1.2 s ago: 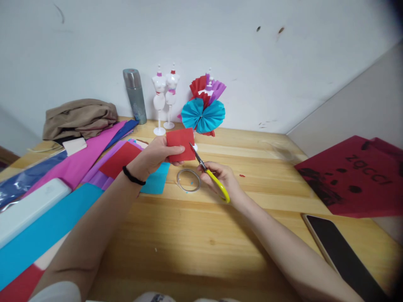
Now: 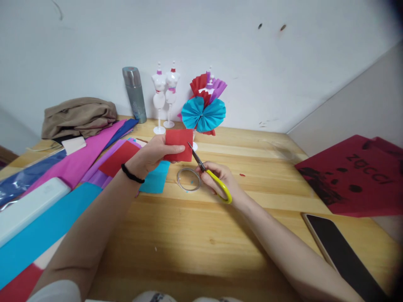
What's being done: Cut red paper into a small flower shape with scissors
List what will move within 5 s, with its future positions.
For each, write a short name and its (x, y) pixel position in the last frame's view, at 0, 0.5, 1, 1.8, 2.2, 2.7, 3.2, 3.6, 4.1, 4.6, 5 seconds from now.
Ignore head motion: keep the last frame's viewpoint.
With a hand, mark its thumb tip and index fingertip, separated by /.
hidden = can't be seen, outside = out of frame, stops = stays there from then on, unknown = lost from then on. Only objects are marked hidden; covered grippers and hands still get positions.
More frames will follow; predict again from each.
left hand: (192, 149)/(187, 145) (187, 150)/(184, 144) (184, 153)/(183, 147) (182, 157)/(181, 151) (183, 156)/(181, 150) (186, 152)/(181, 151) (188, 152)/(186, 148) (188, 152)/(184, 147) (189, 149)/(186, 145) (191, 148)/(187, 144) (194, 146)/(189, 142)
right hand: (193, 174)/(195, 177) (189, 179)/(193, 179) (188, 183)/(193, 181) (189, 185)/(193, 182) (189, 184)/(193, 183) (187, 183)/(193, 181) (188, 182)/(194, 179) (189, 180)/(194, 178) (189, 181)/(196, 178) (190, 179)/(196, 178) (191, 177)/(196, 176)

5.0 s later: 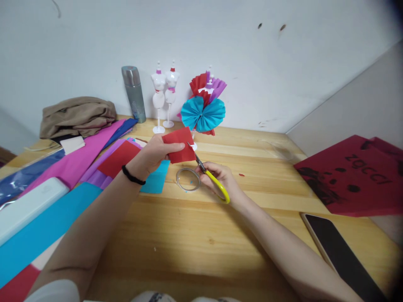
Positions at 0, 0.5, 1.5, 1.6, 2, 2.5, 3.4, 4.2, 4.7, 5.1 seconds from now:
left hand: (193, 146)/(189, 142) (194, 143)/(190, 141) (199, 149)/(191, 149) (199, 148)/(191, 148) (201, 152)/(193, 150) (198, 149)/(194, 146) (188, 156)/(186, 151) (189, 153)/(181, 154) stops
right hand: (190, 177)/(195, 176) (192, 173)/(193, 175) (194, 173)/(194, 172) (195, 173)/(194, 172) (202, 170)/(195, 171) (202, 170)/(194, 172) (191, 184)/(192, 181) (194, 179)/(195, 177) (192, 181)/(194, 178) (192, 182)/(191, 177)

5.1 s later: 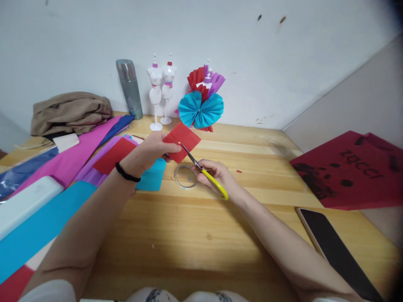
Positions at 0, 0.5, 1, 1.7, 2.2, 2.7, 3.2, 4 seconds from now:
left hand: (184, 150)/(177, 152) (185, 150)/(177, 152) (189, 148)/(177, 151) (192, 150)/(187, 147) (192, 149)/(189, 143) (194, 146)/(189, 143) (199, 144)/(192, 142) (201, 145)/(194, 144)
right hand: (190, 179)/(189, 174) (190, 179)/(190, 174) (190, 179)/(193, 174) (193, 175)/(193, 172) (194, 175)/(193, 171) (198, 169)/(193, 169) stops

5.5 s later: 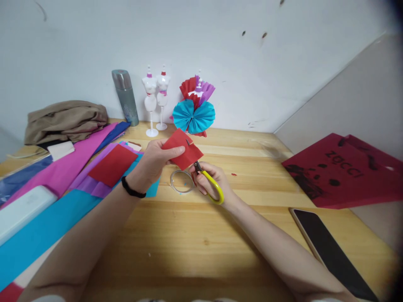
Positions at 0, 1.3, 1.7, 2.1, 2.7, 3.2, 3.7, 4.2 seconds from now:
small red paper square: (183, 149) (179, 148) (177, 145) stops
left hand: (191, 152)/(187, 148) (190, 147)/(185, 146) (187, 144)/(184, 142) (187, 145)/(184, 143) (188, 147)/(186, 142) (187, 147)/(185, 143) (186, 148)/(182, 146) (186, 144)/(181, 144)

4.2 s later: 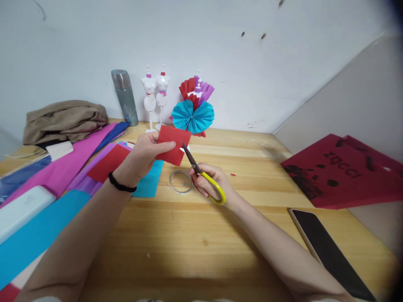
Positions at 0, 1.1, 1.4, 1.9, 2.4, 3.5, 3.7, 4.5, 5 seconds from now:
left hand: (184, 144)/(179, 144) (187, 146)/(181, 146) (187, 147)/(182, 146) (185, 145)/(182, 146) (187, 150)/(179, 148) (181, 152)/(176, 150) (180, 146)/(177, 146) (180, 150)/(172, 152) (184, 154)/(175, 156)

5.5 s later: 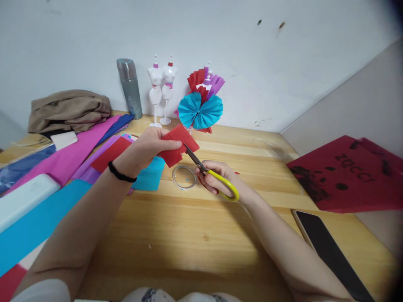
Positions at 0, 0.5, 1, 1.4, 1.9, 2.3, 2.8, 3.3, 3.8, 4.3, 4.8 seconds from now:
small red paper square: (178, 145) (177, 146) (176, 147) (176, 148) (176, 148) (179, 150) (180, 150) (180, 152) (186, 144) (194, 142) (190, 141)
scissors with yellow and red handles: (204, 169) (205, 170) (205, 171) (205, 171) (206, 171) (207, 168) (207, 168) (206, 170) (209, 162) stops
left hand: (191, 149)/(182, 150) (190, 152)/(179, 152) (190, 150)/(176, 153) (189, 152)/(178, 154) (192, 148)/(179, 154) (190, 148)/(186, 150) (189, 151)/(188, 151) (190, 156)/(185, 155) (190, 147)/(188, 151) (195, 153)/(191, 152) (194, 140)/(192, 139)
right hand: (201, 176)/(195, 177) (200, 177)/(196, 177) (199, 178)/(197, 179) (199, 180)/(197, 179) (198, 183)/(198, 179) (201, 177)/(198, 176) (203, 176)/(199, 177) (203, 178)/(198, 179) (208, 167)/(200, 170) (212, 159)/(201, 166) (210, 162)/(200, 169)

